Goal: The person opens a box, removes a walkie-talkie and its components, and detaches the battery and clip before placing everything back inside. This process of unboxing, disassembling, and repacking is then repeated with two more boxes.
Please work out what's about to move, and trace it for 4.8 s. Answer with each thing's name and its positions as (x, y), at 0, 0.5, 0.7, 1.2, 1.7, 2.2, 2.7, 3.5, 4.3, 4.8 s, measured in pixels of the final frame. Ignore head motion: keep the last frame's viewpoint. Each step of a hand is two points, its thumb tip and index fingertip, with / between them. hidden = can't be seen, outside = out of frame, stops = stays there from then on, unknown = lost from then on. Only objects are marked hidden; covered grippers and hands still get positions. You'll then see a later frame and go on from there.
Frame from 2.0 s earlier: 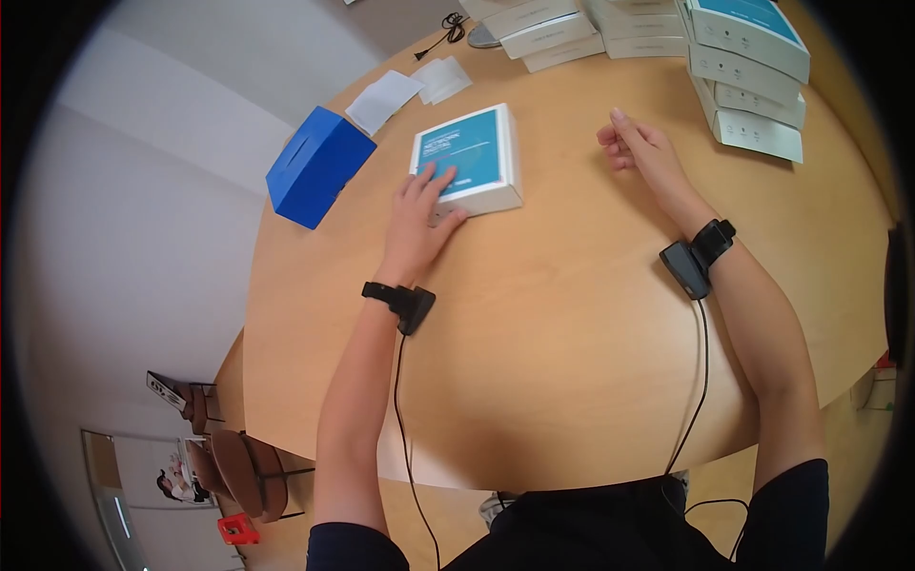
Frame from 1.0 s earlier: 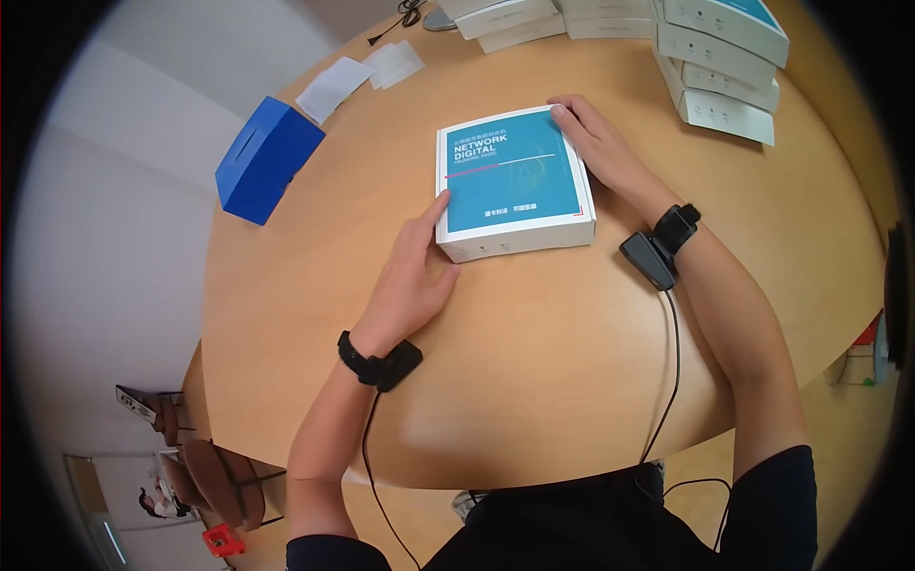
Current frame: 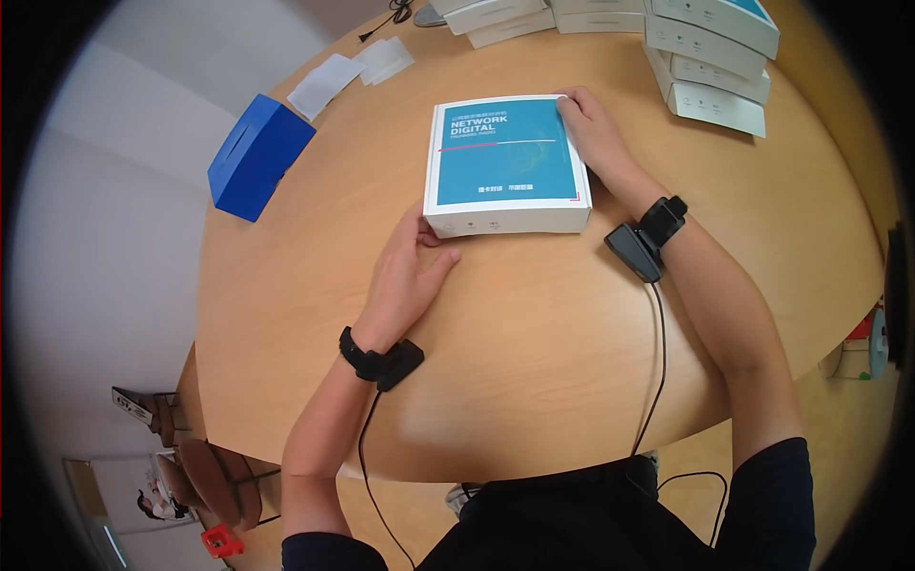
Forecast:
white and teal product box: (505, 164) (507, 173) (507, 177) (503, 198) (499, 199) (501, 200) (505, 198) (512, 189) (510, 186) (485, 194)
black walkie-talkie body: hidden hidden hidden (541, 195) (539, 201) (539, 202) (538, 201) (520, 203) (498, 148) (450, 153)
black battery with belt clip: hidden hidden hidden (541, 192) (539, 199) (539, 201) (538, 200) (522, 201) (509, 142) (458, 163)
bundled black USB cable: hidden hidden hidden (496, 159) (492, 165) (492, 164) (491, 161) (453, 176) stops
left hand: (455, 247)/(433, 199) (466, 259)/(440, 180) (454, 262)/(440, 194) (381, 167)/(381, 192) (322, 69)/(338, 98) (331, 73)/(348, 92) (427, 159)/(395, 123) (420, 166)/(403, 141) (418, 164)/(404, 139) (417, 117)/(455, 112)
right hand: (561, 99)/(553, 99) (556, 99)/(550, 102) (556, 96)/(546, 103) (553, 94)/(538, 115) (536, 107)/(529, 126) (536, 103)/(523, 117) (534, 114)/(528, 114) (501, 154)/(507, 143) (498, 120)/(489, 107) (453, 124)/(444, 99)

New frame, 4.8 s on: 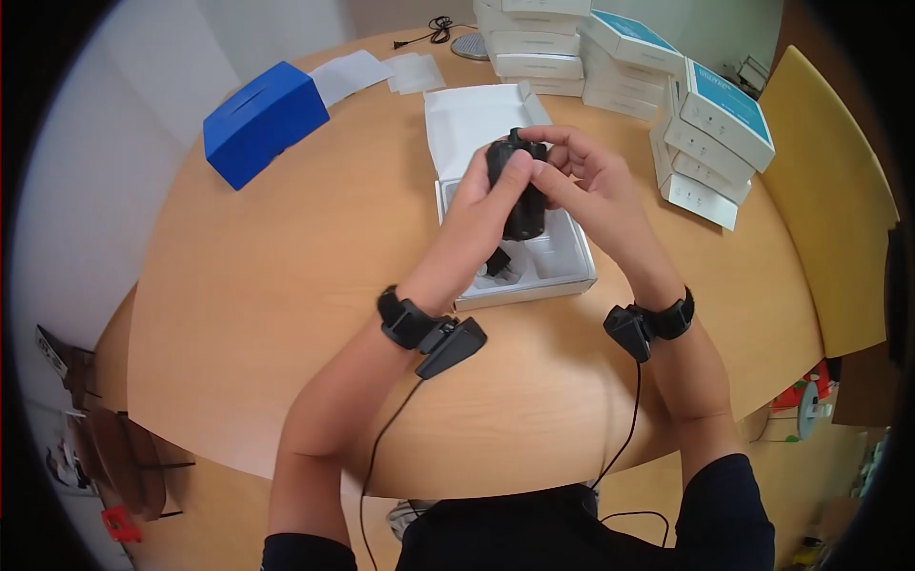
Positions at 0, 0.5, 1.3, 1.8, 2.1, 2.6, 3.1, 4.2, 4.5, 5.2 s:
black walkie-talkie body: (518, 186) (477, 154) (473, 167) (470, 168) (450, 159) (456, 144) (415, 119) (479, 115) (481, 117) (490, 117)
black battery with belt clip: (522, 197) (478, 160) (477, 175) (474, 177) (458, 167) (493, 163) (544, 123) (516, 163) (517, 165) (523, 167)
left hand: (511, 146)/(523, 152) (425, 125)/(486, 122) (422, 118)/(470, 132) (425, 118)/(465, 132) (405, 115)/(453, 128) (397, 116)/(459, 111) (358, 95)/(418, 78) (537, 149)/(481, 85) (542, 151)/(494, 92) (527, 134)/(504, 96)
right hand: (537, 164)/(527, 139) (503, 196)/(496, 199) (496, 224)/(485, 182) (490, 224)/(479, 200) (484, 219)/(498, 172) (504, 208)/(516, 153) (584, 134)/(540, 127) (503, 208)/(526, 122) (502, 207)/(526, 122) (507, 210)/(535, 109)

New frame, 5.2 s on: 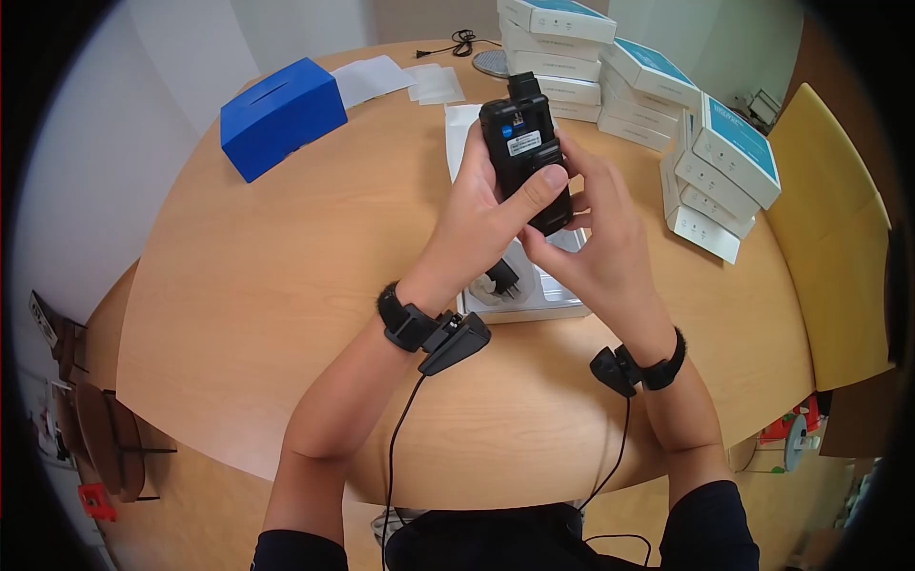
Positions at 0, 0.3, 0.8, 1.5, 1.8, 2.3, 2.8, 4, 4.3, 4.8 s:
black walkie-talkie body: (520, 140) (494, 128) (487, 122) (516, 148) (547, 171) (548, 171) (547, 173) (547, 177) (547, 198) (561, 256)
black battery with belt clip: (546, 191) (539, 194) (545, 186) (530, 187) (553, 200) (553, 195) (552, 190) (554, 187) (552, 204) (563, 256)
left hand: (556, 161)/(534, 120) (465, 109)/(505, 99) (452, 104)/(485, 82) (565, 168)/(533, 125) (590, 191)/(568, 149) (591, 191)/(569, 155) (589, 188)/(569, 156) (589, 192)/(560, 165) (572, 187)/(551, 188) (521, 185)/(496, 194)
right hand: (526, 232)/(563, 136) (532, 234)/(552, 143) (533, 229)/(561, 136) (516, 253)/(566, 122) (526, 269)/(583, 106) (527, 260)/(577, 110) (528, 257)/(571, 115) (534, 245)/(567, 132) (542, 256)/(549, 152) (562, 287)/(549, 219)

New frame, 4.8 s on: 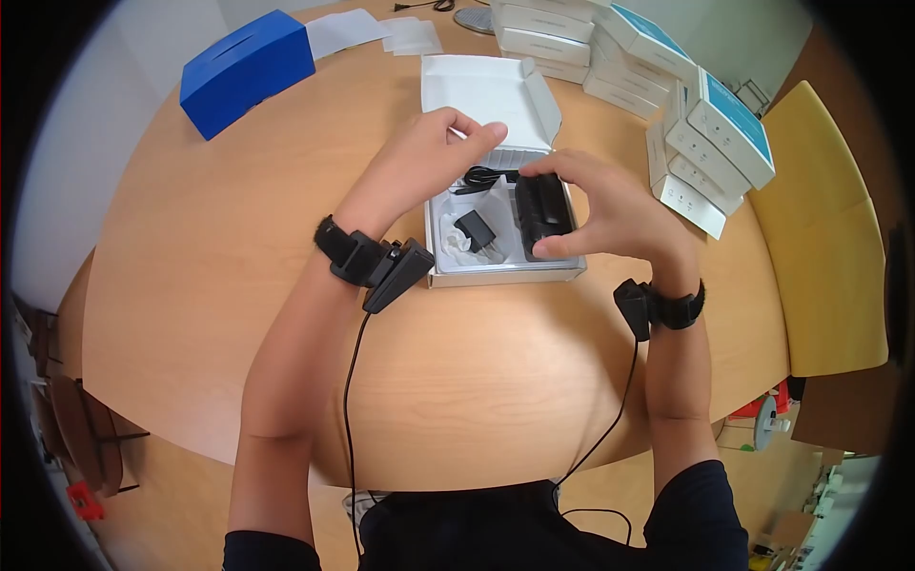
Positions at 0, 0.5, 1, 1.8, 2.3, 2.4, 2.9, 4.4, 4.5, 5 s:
black power adapter: (475, 230) (475, 230) (475, 230) (486, 220) (381, 196) (374, 204) hidden (366, 202) stops
bundled black USB cable: (490, 177) (490, 177) (490, 177) (490, 177) (490, 177) (490, 177) (490, 177) (389, 125) (395, 143) (411, 146)
left hand: (505, 133)/(475, 144) (474, 161)/(467, 156) (477, 190)/(477, 182) (488, 232)/(491, 200) (386, 207)/(384, 177) (379, 212)/(376, 185) (467, 178)/(466, 165) (363, 131)/(358, 133) (368, 148)/(360, 150) (462, 179)/(457, 175)
right hand: (547, 247)/(534, 173) (536, 186)/(541, 176) (584, 144)/(590, 180) (576, 149)/(579, 182) stops

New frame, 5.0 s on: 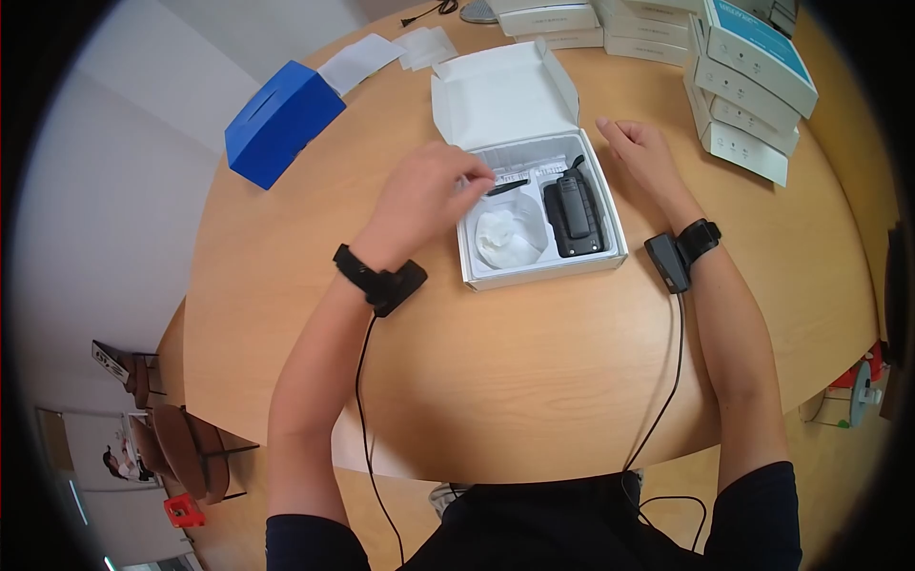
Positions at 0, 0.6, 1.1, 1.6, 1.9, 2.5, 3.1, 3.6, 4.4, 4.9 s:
black wrist lanyard: (512, 186) (541, 173) (431, 113) (431, 160) (403, 176) stops
slim clear packet with white label: (523, 171) (523, 171) (523, 171) (523, 171) (523, 171) (431, 104) (409, 170) (411, 159) stops
left hand: (483, 183)/(480, 179) (497, 185)/(491, 182) (396, 159)/(389, 155) (423, 169)/(418, 168) (494, 188)/(485, 180) (404, 141)/(394, 138) (390, 174)/(388, 174) (400, 179)/(399, 176) (393, 172)/(387, 170) (397, 170)/(394, 166)

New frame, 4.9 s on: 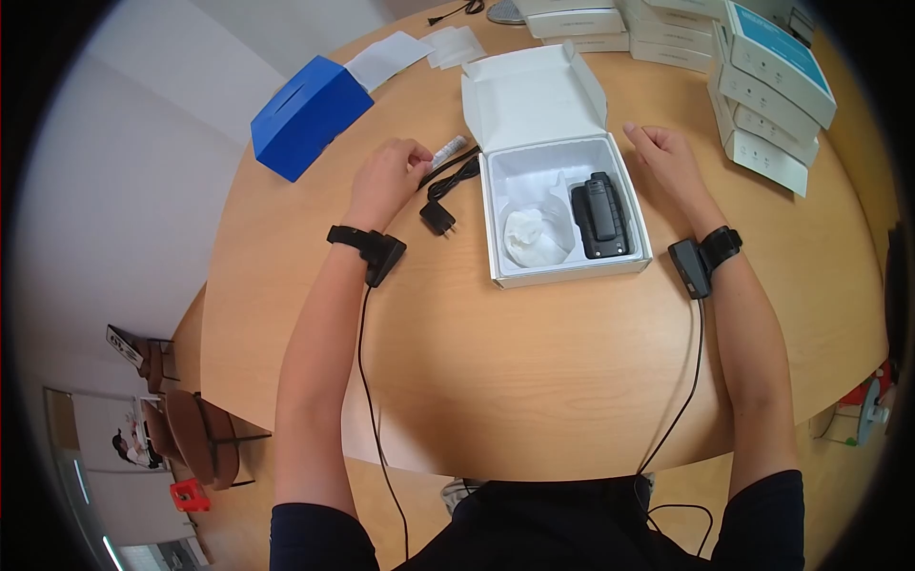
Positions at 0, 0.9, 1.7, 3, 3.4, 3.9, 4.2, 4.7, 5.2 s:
bundled black USB cable: (453, 177) (438, 138) (537, 182) stops
black wrist lanyard: (448, 166) (448, 166) hidden (529, 95) (575, 171) stops
slim clear packet with white label: (442, 154) (412, 181) (412, 181) (412, 181) (412, 181) (438, 158) (421, 129) (547, 164) (547, 164)
left hand: (427, 167)/(424, 162) (448, 154)/(435, 147) (506, 156)/(498, 151) (494, 122)/(485, 120) (522, 155)/(519, 149) (420, 174)/(413, 167) (413, 153)/(407, 152) (505, 162)/(498, 144) (448, 239)/(455, 208)

